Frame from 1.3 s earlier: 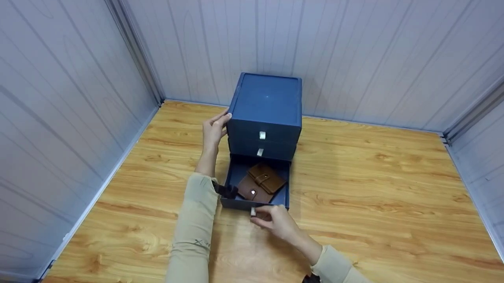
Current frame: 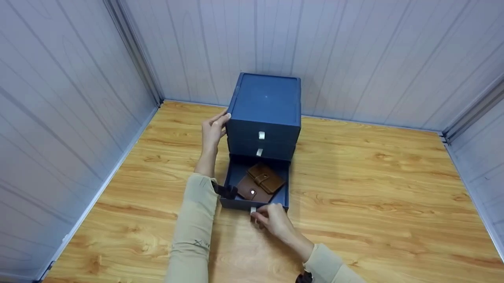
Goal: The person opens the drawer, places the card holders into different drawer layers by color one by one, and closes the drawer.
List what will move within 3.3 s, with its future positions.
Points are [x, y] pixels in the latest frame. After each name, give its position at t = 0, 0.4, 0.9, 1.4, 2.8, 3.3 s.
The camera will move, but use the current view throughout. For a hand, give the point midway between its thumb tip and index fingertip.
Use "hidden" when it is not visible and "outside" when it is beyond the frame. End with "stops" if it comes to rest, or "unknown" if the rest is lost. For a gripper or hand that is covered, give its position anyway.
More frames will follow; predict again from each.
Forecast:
dark blue plastic drawer with pull tab: hidden [255, 185] [256, 181] [257, 176] [259, 165] [259, 163]

